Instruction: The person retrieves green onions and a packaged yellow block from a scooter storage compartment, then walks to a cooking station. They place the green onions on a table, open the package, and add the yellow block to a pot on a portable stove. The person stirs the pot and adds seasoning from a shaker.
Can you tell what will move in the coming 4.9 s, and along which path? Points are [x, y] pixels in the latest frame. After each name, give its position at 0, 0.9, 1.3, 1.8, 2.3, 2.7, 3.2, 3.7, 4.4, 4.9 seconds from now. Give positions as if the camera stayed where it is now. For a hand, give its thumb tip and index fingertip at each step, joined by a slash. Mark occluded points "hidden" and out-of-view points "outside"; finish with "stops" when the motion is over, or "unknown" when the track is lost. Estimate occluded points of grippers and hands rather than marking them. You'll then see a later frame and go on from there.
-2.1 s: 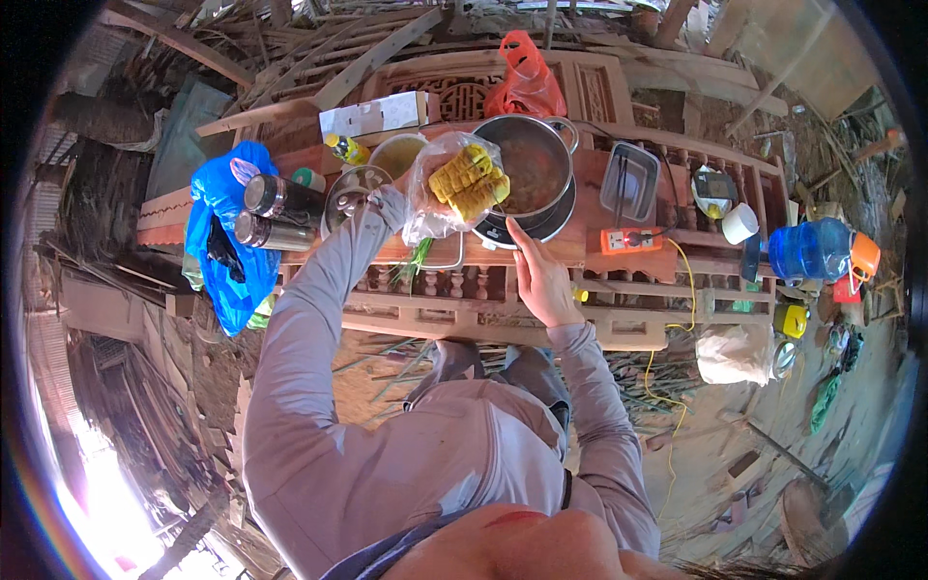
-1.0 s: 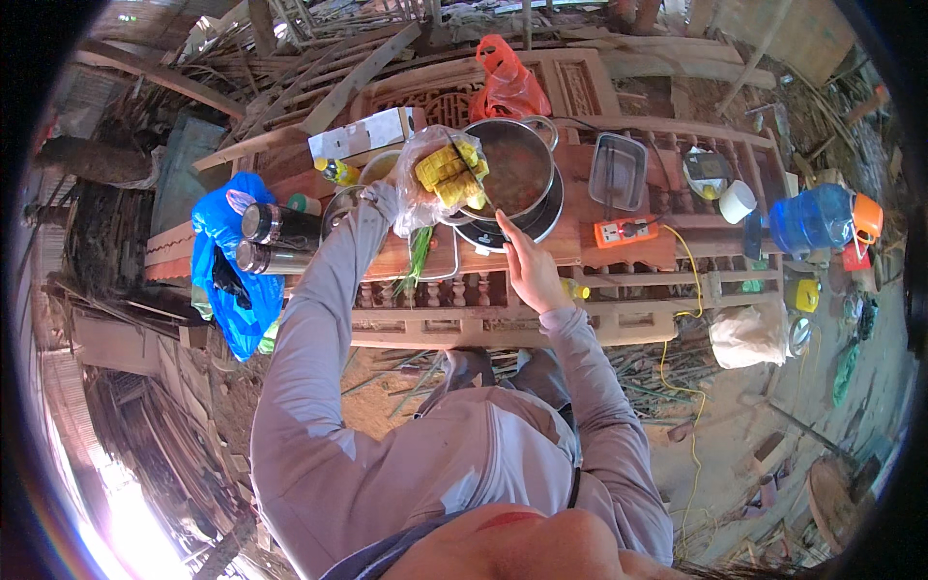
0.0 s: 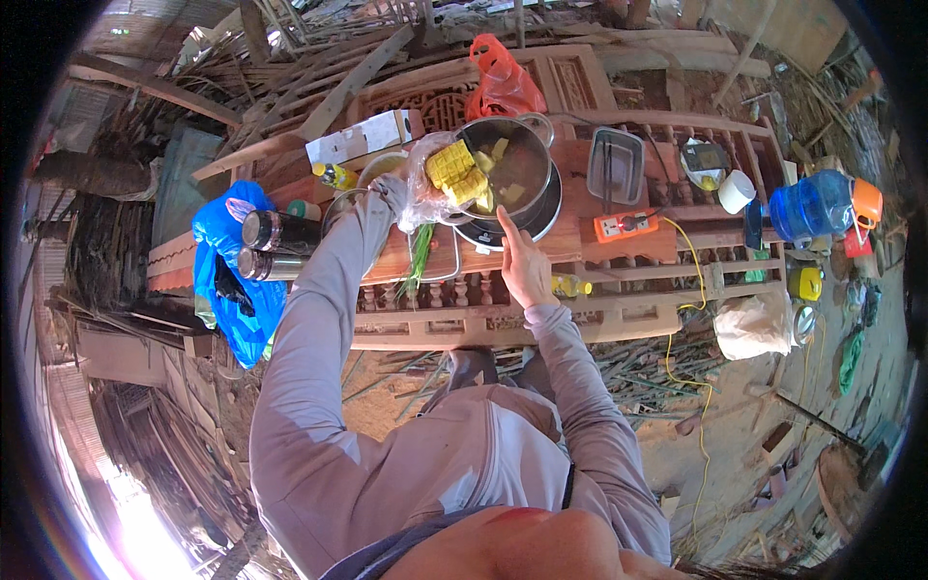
black-handled kitchen knife: [490, 191] [499, 183] [498, 196] [485, 213] [473, 198] [485, 206] [482, 211] [480, 208] [471, 188] [477, 184]
left hand: [450, 138]/[468, 145] [434, 136]/[463, 136] [427, 138]/[458, 136] [434, 142]/[463, 142] [419, 139]/[447, 135] [429, 139]/[457, 140] [436, 151]/[459, 140] [434, 136]/[460, 141] [438, 126]/[459, 131] [440, 121]/[467, 135]
right hand: [507, 243]/[505, 208] [516, 243]/[515, 208] [515, 256]/[513, 219] [509, 266]/[502, 230] [496, 250]/[489, 214] [505, 254]/[499, 220] [503, 259]/[497, 223] [495, 257]/[489, 221] [491, 238]/[485, 201] [492, 237]/[491, 202]

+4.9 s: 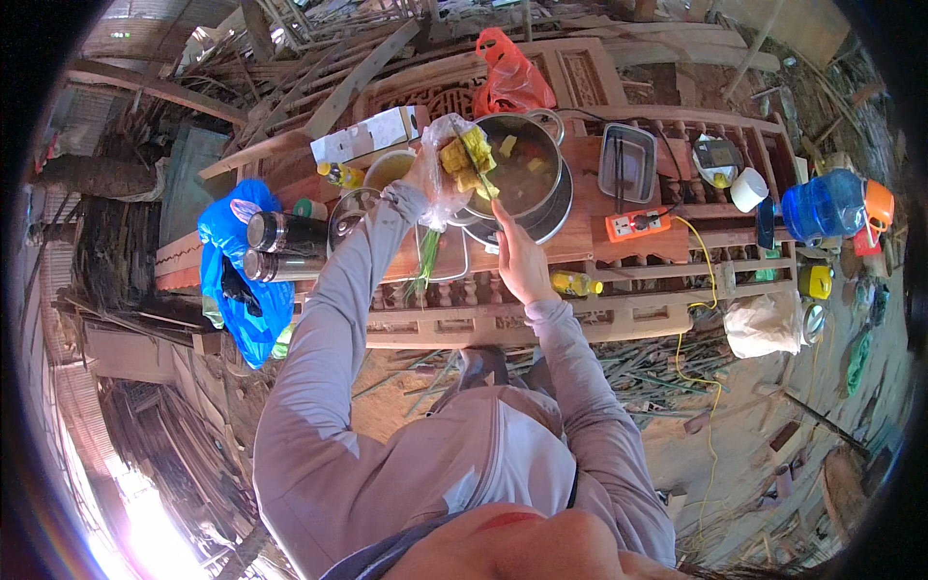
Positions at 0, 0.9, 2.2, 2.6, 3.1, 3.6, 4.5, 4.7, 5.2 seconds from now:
yellow food block: [467, 159] [473, 152] [496, 164] [503, 179] stops
clear plastic bag: [441, 180] [437, 169] [445, 157] [433, 134] [454, 283] [430, 372] [449, 375] stops
black-handled kitchen knife: [484, 184] [491, 189] [519, 183] [565, 206] [493, 239] [404, 274] [460, 256] [460, 244] [453, 246]
left hand: [445, 119]/[474, 133] [457, 116]/[484, 129] [468, 115]/[489, 137] [435, 107]/[452, 113] [408, 273]/[421, 266] [403, 373]/[408, 372] [457, 389]/[460, 382] [450, 391]/[455, 387] [435, 357]/[429, 346]
right hand: [500, 237]/[499, 202] [497, 245]/[501, 209] [515, 234]/[524, 200] [563, 257]/[575, 223] [494, 324]/[510, 306] [442, 336]/[450, 322] [473, 296]/[486, 283] [462, 287]/[478, 275] [464, 282]/[477, 266]

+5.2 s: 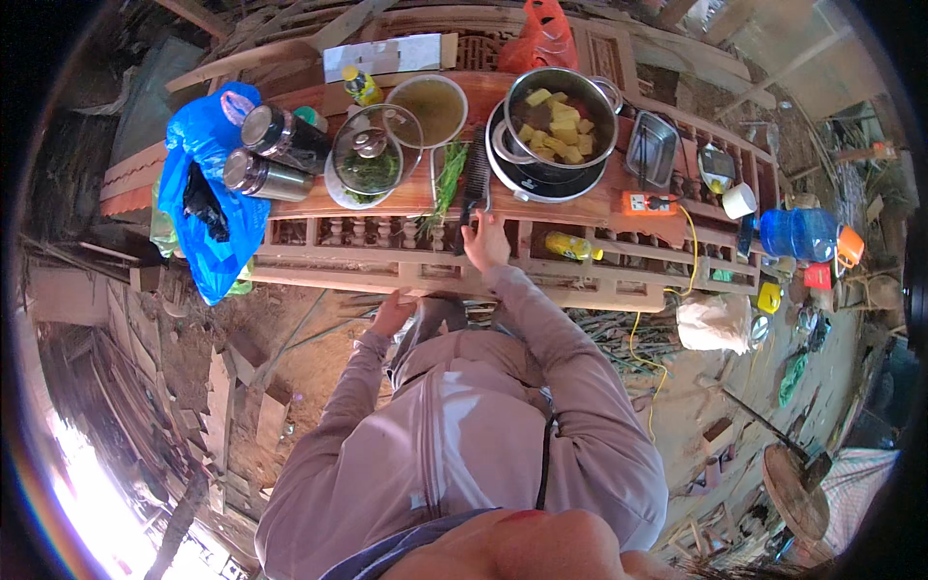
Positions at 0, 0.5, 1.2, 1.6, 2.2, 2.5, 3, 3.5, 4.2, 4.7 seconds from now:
pair of dark chopsticks: [644, 155] [644, 155] [614, 128] [581, 87] [588, 116] [585, 101] [588, 102] [580, 93] [576, 99] [595, 132]
left hand: [418, 303]/[409, 291] [418, 350]/[409, 338] [452, 255]/[442, 240] [417, 293]/[414, 288] [436, 288]/[430, 277] [436, 285]/[428, 274] [437, 287]/[431, 275] [430, 297]/[423, 287] stops
right hand: [472, 226]/[487, 212] [650, 173]/[637, 161] [609, 112]/[613, 123] [586, 76]/[585, 81] [585, 99]/[591, 107] [577, 90]/[583, 88] [584, 92]/[584, 96] [565, 83]/[573, 85] [565, 87]/[573, 98] [589, 115]/[590, 124]

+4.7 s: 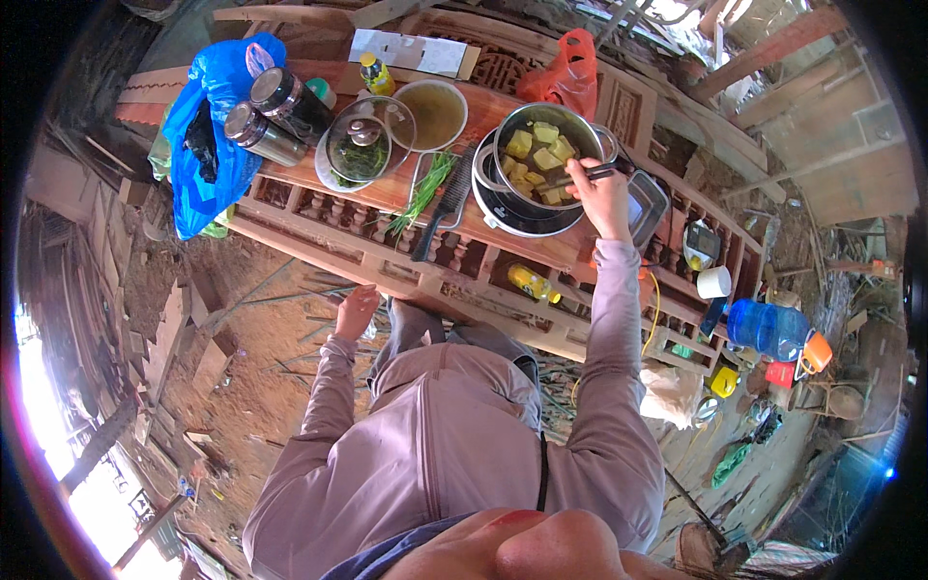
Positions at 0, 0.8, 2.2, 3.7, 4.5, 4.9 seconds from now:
pair of dark chopsticks: [577, 177] [597, 169] [566, 169] [566, 152] [582, 134] [583, 162]
right hand: [577, 159]/[576, 169] [589, 156]/[589, 163] [557, 152]/[557, 168] [567, 136]/[565, 151] [576, 128]/[580, 132] [581, 155]/[584, 155]

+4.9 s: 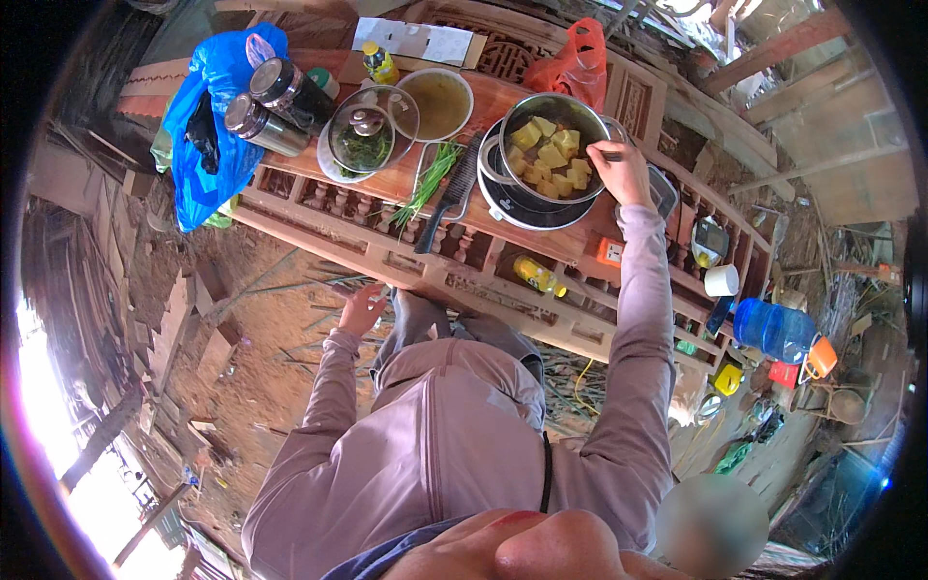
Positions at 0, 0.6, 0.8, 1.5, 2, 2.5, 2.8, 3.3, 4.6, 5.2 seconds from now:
pair of dark chopsticks: [593, 155] [611, 174] [594, 183] [633, 196] [636, 212] stops
clear seasoning jar: [331, 88] [331, 88] [331, 88] [331, 88] hidden hidden hidden hidden [415, 201] [400, 176]
green jar lid: [319, 78] [319, 78] [319, 78] [319, 78] [319, 78] [319, 78] [319, 78] [319, 78] [413, 221] [407, 216]
left hand: [384, 300]/[379, 284] [393, 301]/[388, 284] [392, 303]/[387, 288] [395, 305]/[389, 288] [417, 348]/[413, 328] [417, 351]/[414, 322] [364, 300]/[363, 287] [320, 334]/[320, 330] [384, 231]/[390, 166] [370, 196]/[392, 151]
right hand: [591, 147]/[593, 147] [606, 161]/[609, 167] [588, 171]/[589, 177] [614, 178]/[616, 180] [630, 230]/[638, 221] [674, 164]/[691, 126] [398, 36]/[375, 17] [359, 79]/[343, 64] [424, 250]/[455, 186] [398, 239]/[433, 181]

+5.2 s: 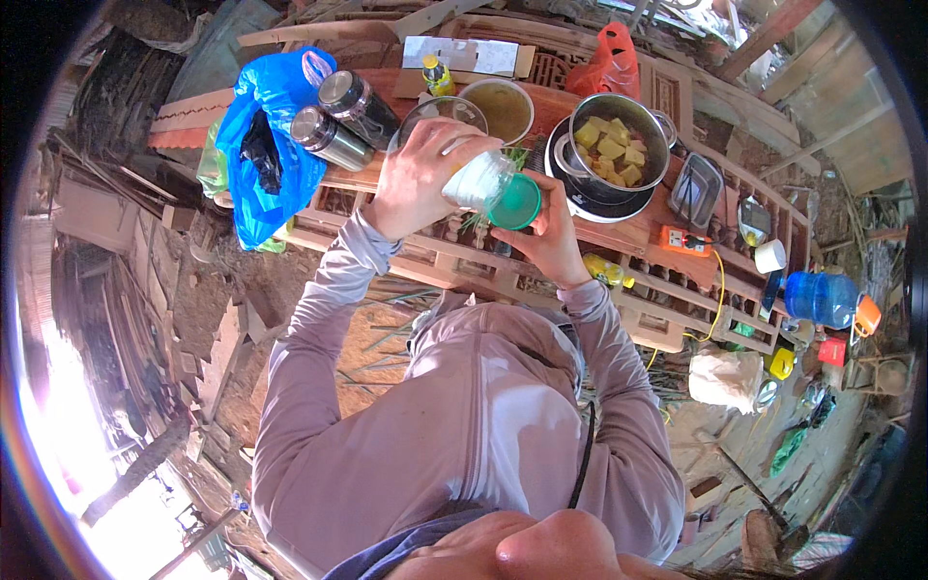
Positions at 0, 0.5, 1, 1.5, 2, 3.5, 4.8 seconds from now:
clear seasoning jar: [477, 180] [474, 174] [478, 167] [452, 166] [432, 192] [454, 132] [438, 165]
green jar lid: [515, 202] [510, 195] [518, 190] [640, 144] [666, 122] [490, 138] [521, 80]
left hand: [469, 190]/[494, 143] [466, 184]/[492, 137] [477, 185]/[490, 129] [466, 188]/[448, 135] [445, 211]/[424, 166] [441, 145]/[451, 92] [444, 181]/[414, 144]
right hand: [495, 232]/[523, 175] [491, 229]/[519, 173] [497, 222]/[527, 167] [617, 168]/[653, 133] [650, 145]/[675, 110] [487, 177]/[499, 120] [523, 102]/[533, 64]

